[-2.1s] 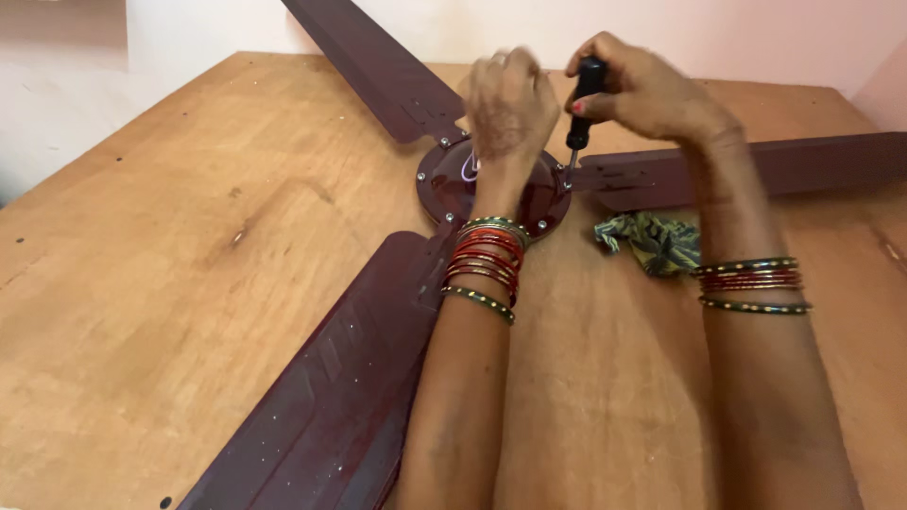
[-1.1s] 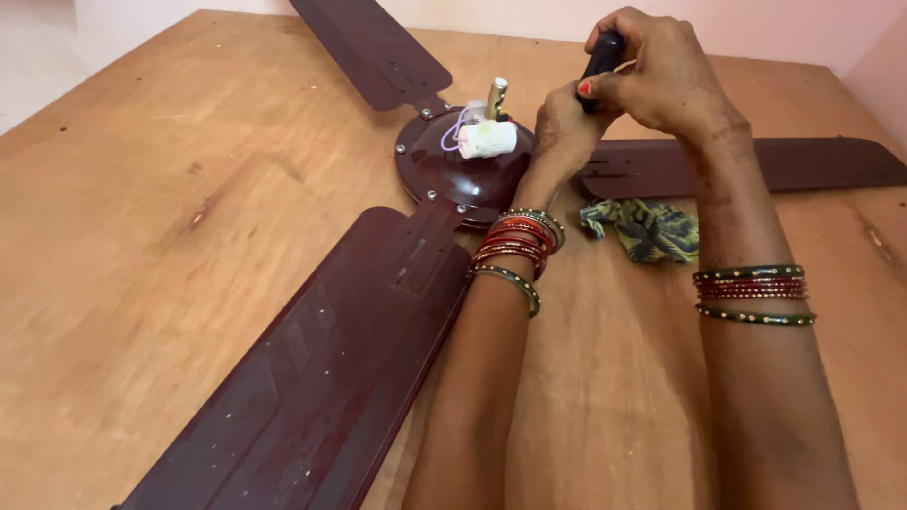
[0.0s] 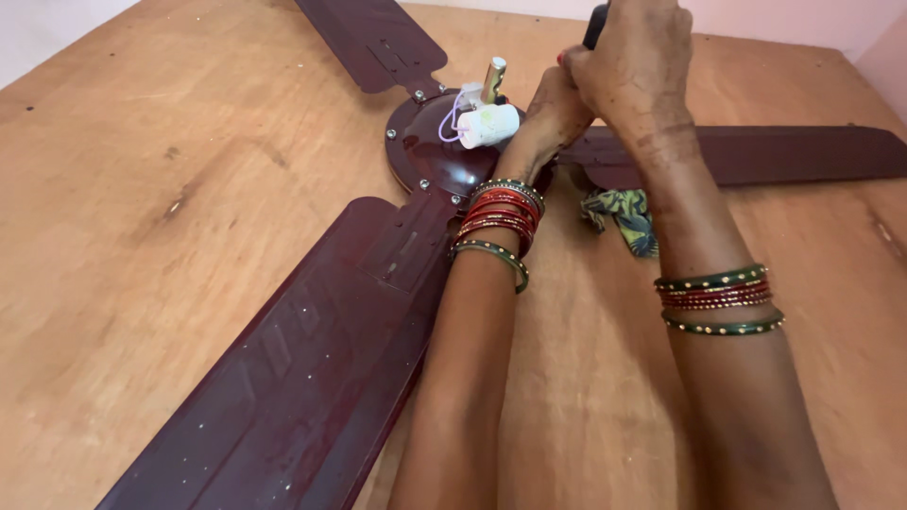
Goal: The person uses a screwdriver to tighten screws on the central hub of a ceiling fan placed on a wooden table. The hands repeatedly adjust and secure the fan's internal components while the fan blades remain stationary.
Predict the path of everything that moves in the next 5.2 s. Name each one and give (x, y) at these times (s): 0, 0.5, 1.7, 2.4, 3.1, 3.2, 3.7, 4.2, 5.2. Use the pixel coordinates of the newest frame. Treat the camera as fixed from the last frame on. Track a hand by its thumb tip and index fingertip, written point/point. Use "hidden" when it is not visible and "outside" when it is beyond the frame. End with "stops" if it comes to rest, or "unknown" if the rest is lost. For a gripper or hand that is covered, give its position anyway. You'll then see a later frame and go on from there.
black-handled screwdriver: (591, 45) (600, 48) (553, 111) (544, 115) (542, 127) (540, 132) (553, 121) (550, 117) (545, 109)
left hand: (607, 89)/(592, 106) (617, 88)/(580, 34) (483, 87)/(494, 48) (484, 16)/(499, 8) (517, 41)/(579, 78) (501, 40)/(573, 111) (512, 58)/(553, 132) (499, 68)/(532, 60) (521, 77)/(549, 70)
right hand: (572, 54)/(609, 23) (597, 16)/outside (557, 78)/(558, 55) (534, 101)/(552, 73) (531, 108)/(549, 75) (528, 114)/(537, 89) (550, 125)/(544, 103) (545, 1)/(538, 74) (514, 33)/(541, 58)

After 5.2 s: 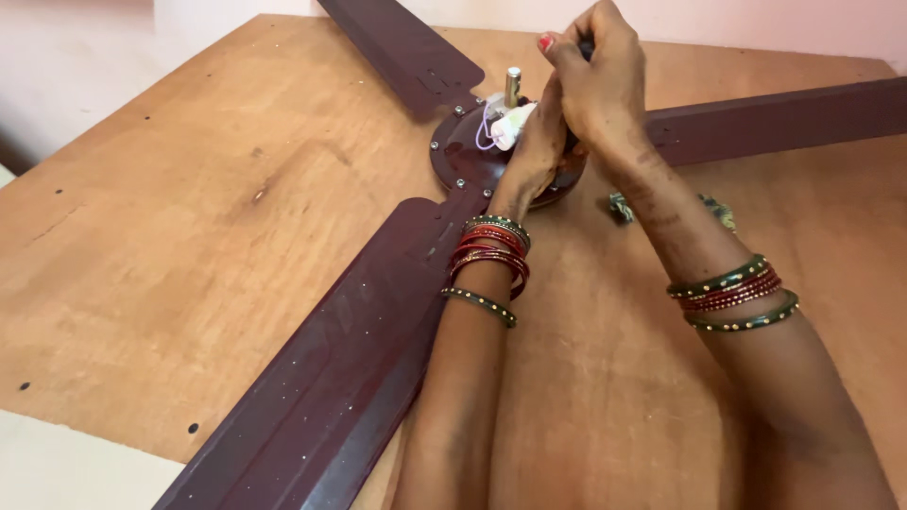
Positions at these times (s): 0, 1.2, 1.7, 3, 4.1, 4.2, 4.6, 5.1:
black-handled screwdriver: (578, 102) (575, 138) (576, 130) (586, 119) (589, 112) (588, 114) (580, 119) (575, 115)
left hand: (557, 75)/(583, 68) (580, 113)/(587, 143) (582, 109)/(588, 143) (558, 74)/(588, 138) (566, 85)/(586, 100) (570, 104)/(563, 99) (607, 112)/(579, 109) (605, 122)/(595, 130)
right hand: (550, 33)/(574, 54) (593, 12)/(619, 93) (597, 13)/(610, 89) (583, 123)/(553, 89) (580, 95)/(595, 84) (572, 92)/(592, 87) (550, 90)/(613, 79) (571, 92)/(534, 61)

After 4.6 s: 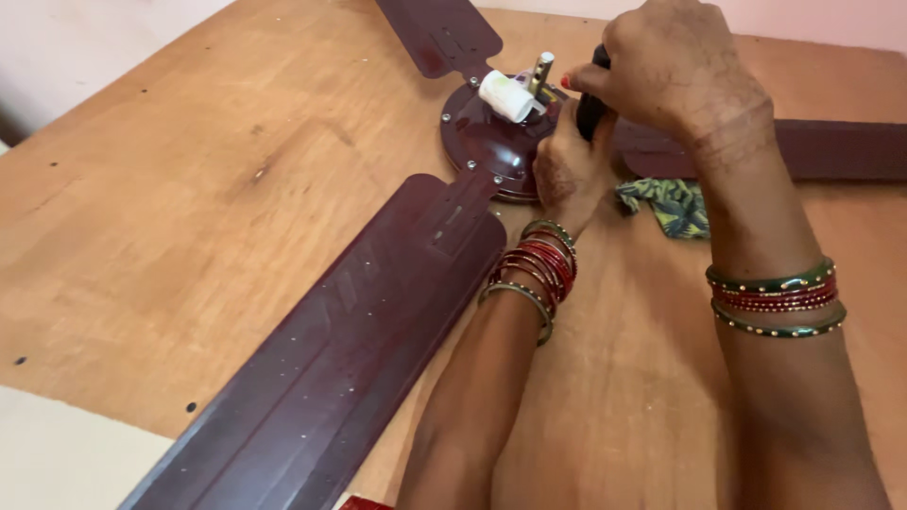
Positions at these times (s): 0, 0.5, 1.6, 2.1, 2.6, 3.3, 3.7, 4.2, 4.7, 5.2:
black-handled screwdriver: (590, 113) (586, 109) (581, 107) (581, 114) (592, 116) (592, 109) (596, 107) (639, 99) (683, 33) (659, 55)
left hand: (617, 108)/(589, 104) (614, 118)/(603, 126) (610, 125)/(607, 110) (610, 132)/(602, 126) (615, 137)/(610, 146) (621, 142)/(608, 148) (614, 159)/(591, 151) (645, 159)/(616, 94) (552, 83)/(535, 86) (534, 93)/(523, 91)
right hand: (563, 83)/(626, 74) (585, 84)/(550, 52) (587, 95)/(567, 75) (580, 98)/(585, 66) (597, 103)/(607, 85) (585, 115)/(620, 84) (597, 106)/(622, 87) (647, 90)/(671, 82) (676, 9)/(692, 0) (653, 19)/(676, 11)

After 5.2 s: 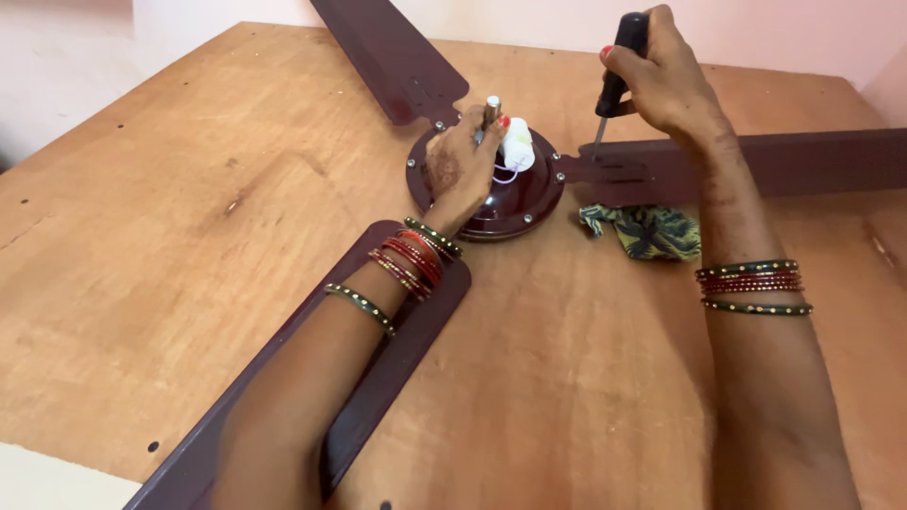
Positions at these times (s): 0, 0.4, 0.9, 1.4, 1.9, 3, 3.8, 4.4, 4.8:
black-handled screwdriver: (616, 82) (594, 95) (563, 106) (561, 132) (577, 154) (661, 201) (555, 118) (505, 106) (553, 118)
maroon three-blade ceiling fan: (485, 176) (488, 181) (518, 211) (555, 229) (542, 236) (599, 294) (522, 217) (484, 189) (486, 185)
left hand: (502, 120)/(492, 118) (505, 122)/(496, 120) (538, 154)/(533, 148) (578, 173)/(571, 161) (564, 171)/(550, 175) (642, 230)/(629, 220) (541, 150)/(520, 147) (503, 125)/(489, 120) (459, 107)/(478, 125)
right hand: (609, 49)/(630, 41) (578, 56)/(604, 53) (544, 132)/(563, 112) (554, 144)/(581, 154) (554, 166)/(575, 183) (646, 216)/(662, 235) (544, 147)/(549, 133) (497, 134)/(500, 122) (521, 130)/(517, 130)

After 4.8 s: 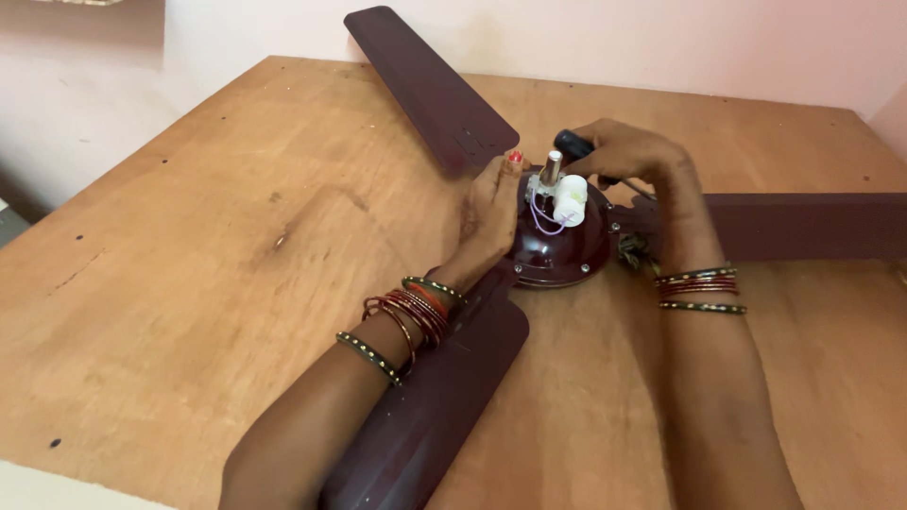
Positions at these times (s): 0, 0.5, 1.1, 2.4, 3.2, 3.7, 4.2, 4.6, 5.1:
black-handled screwdriver: (598, 162) (625, 167) (601, 129) (599, 232) (581, 238) (579, 240) (576, 240) (578, 242) (565, 248)
left hand: (515, 155)/(527, 168) (560, 215)/(518, 166) (554, 206)/(525, 167) (534, 197)/(541, 169) (528, 190)/(538, 168) stops
right hand: (567, 172)/(562, 171) (592, 186)/(576, 183) (563, 139)/(565, 128) (599, 249)/(631, 231) (585, 277)/(595, 234) (586, 275)/(594, 234) (586, 276)/(595, 233) (585, 275)/(595, 232) (585, 282)/(597, 253)

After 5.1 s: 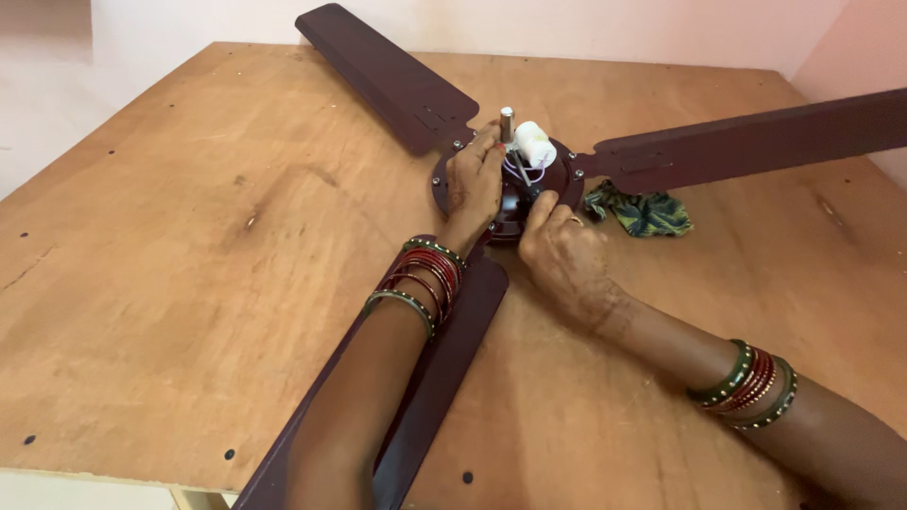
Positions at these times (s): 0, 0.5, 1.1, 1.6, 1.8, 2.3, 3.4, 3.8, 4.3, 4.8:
right hand: (553, 224)/(562, 195) (536, 212)/(557, 215) (534, 214)/(557, 181) (564, 212)/(551, 173) (550, 215)/(534, 178) (537, 214)/(524, 177) (551, 226)/(551, 211) (549, 215)/(552, 204) (542, 210)/(536, 200) (536, 227)/(532, 201)

